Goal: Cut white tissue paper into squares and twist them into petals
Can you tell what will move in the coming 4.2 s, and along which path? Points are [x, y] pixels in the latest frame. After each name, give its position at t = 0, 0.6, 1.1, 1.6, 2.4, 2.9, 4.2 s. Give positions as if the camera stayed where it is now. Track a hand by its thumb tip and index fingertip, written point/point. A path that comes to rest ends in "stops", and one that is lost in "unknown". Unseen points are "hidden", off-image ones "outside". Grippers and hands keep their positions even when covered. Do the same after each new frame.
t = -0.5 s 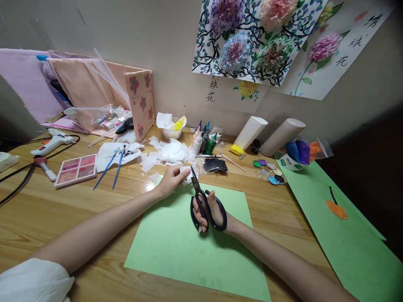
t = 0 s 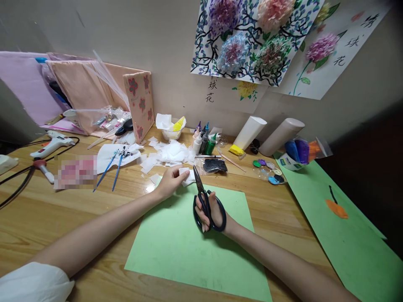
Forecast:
black scissors: [205, 200] [221, 185] [249, 179] [250, 176] [244, 174] stops
small folded white tissue piece: [186, 174] [198, 179] [216, 189] [219, 186] [205, 184] [207, 184] [203, 181]
left hand: [190, 171]/[182, 179] [188, 184]/[197, 182] [205, 194]/[215, 191] [212, 196]/[218, 188] [198, 183]/[200, 184] [199, 182]/[200, 184] [202, 182]/[202, 184]
right hand: [214, 191]/[198, 208] [229, 176]/[213, 191] [248, 174]/[238, 183] [246, 178]/[251, 178] [211, 180]/[209, 181] [211, 181]/[210, 182] [205, 185]/[207, 182]

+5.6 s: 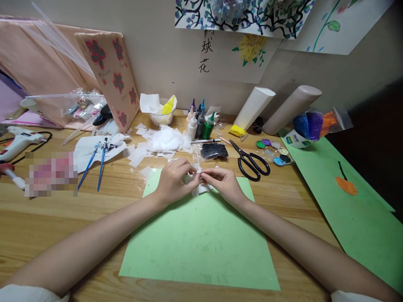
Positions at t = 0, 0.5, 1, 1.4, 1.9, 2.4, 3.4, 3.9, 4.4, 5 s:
left hand: [199, 174]/[196, 174] [198, 175]/[203, 171] [198, 175]/[196, 175] [197, 174]/[196, 176] [199, 175]/[200, 174] [199, 176]/[200, 176] [200, 177]/[204, 175] [199, 176]/[199, 175] [198, 177]/[197, 177] [175, 152]/[172, 146]

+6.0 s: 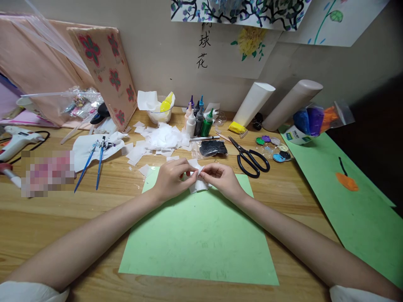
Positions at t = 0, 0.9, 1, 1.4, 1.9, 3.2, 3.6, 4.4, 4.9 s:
left hand: [197, 173]/[198, 173] [176, 151]/[175, 145] [192, 164]/[192, 162] [198, 171]/[197, 172] [198, 172]/[198, 173] [199, 172]/[198, 173] [198, 173]/[198, 174] [197, 175]/[196, 175] [200, 177]/[199, 173]

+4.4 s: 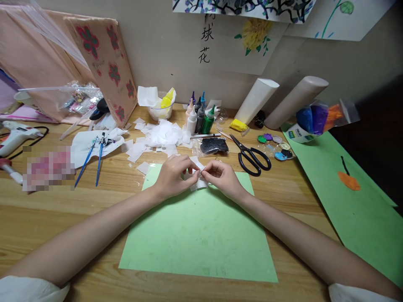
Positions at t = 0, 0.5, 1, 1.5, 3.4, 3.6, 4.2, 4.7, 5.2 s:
left hand: [197, 172]/[197, 172] [201, 175]/[200, 171] [195, 172]/[193, 173] [172, 144]/[171, 142] [154, 175]/[197, 201] [193, 158]/[200, 173] [200, 171]/[194, 179] [202, 169]/[199, 177] [202, 168]/[200, 176]
right hand: [200, 173]/[203, 176] [201, 172]/[203, 176] [199, 175]/[202, 178] [201, 170]/[206, 173] [204, 181]/[205, 180] [206, 180]/[206, 180] [209, 170]/[211, 171] [206, 171]/[206, 171] [207, 172]/[204, 176]

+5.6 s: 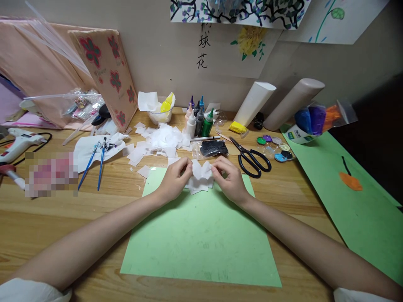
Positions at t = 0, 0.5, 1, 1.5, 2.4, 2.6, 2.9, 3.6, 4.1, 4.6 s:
layered white tissue square: [207, 169] [210, 160] [202, 168] [201, 171] [202, 172] [202, 173] [202, 173] [201, 173] [202, 173] [200, 170]
thin white tissue square: [196, 169] [193, 163] [171, 149] hidden hidden hidden hidden hidden hidden hidden
left hand: [193, 164]/[190, 173] [189, 157]/[186, 162] [179, 154]/[175, 146] [199, 172]/[196, 167] [200, 174]/[197, 175] [200, 174]/[196, 176] [198, 174]/[195, 179] [198, 174]/[195, 179] [200, 176]/[200, 175] [170, 150]/[170, 150]
right hand: [211, 167]/[210, 174] [217, 160]/[218, 171] [207, 167]/[206, 174] [206, 170]/[205, 181] [203, 174]/[200, 179] [204, 174]/[201, 181] [203, 176]/[200, 180] [203, 177]/[201, 180] [203, 174]/[200, 179] [205, 171]/[206, 178]

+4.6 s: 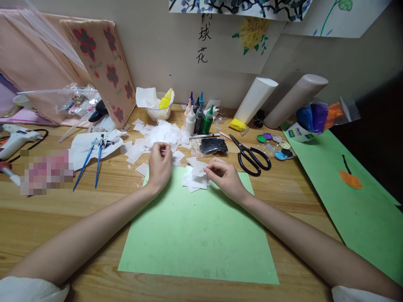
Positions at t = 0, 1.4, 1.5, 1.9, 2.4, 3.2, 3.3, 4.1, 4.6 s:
left hand: [169, 147]/[169, 147] [179, 154]/[178, 155] [179, 153]/[180, 153] [178, 153]/[178, 151] [176, 153]/[175, 153] [193, 164]/[190, 163] [196, 169]/[193, 168] [196, 171]/[194, 172] [196, 172]/[194, 174]
right hand: [204, 169]/[205, 175] [201, 172]/[197, 175] [201, 171]/[197, 175] [201, 171]/[197, 175] [201, 172]/[197, 176] [203, 168]/[201, 173] [202, 169]/[201, 175] [202, 170]/[206, 183] [201, 174]/[199, 182]

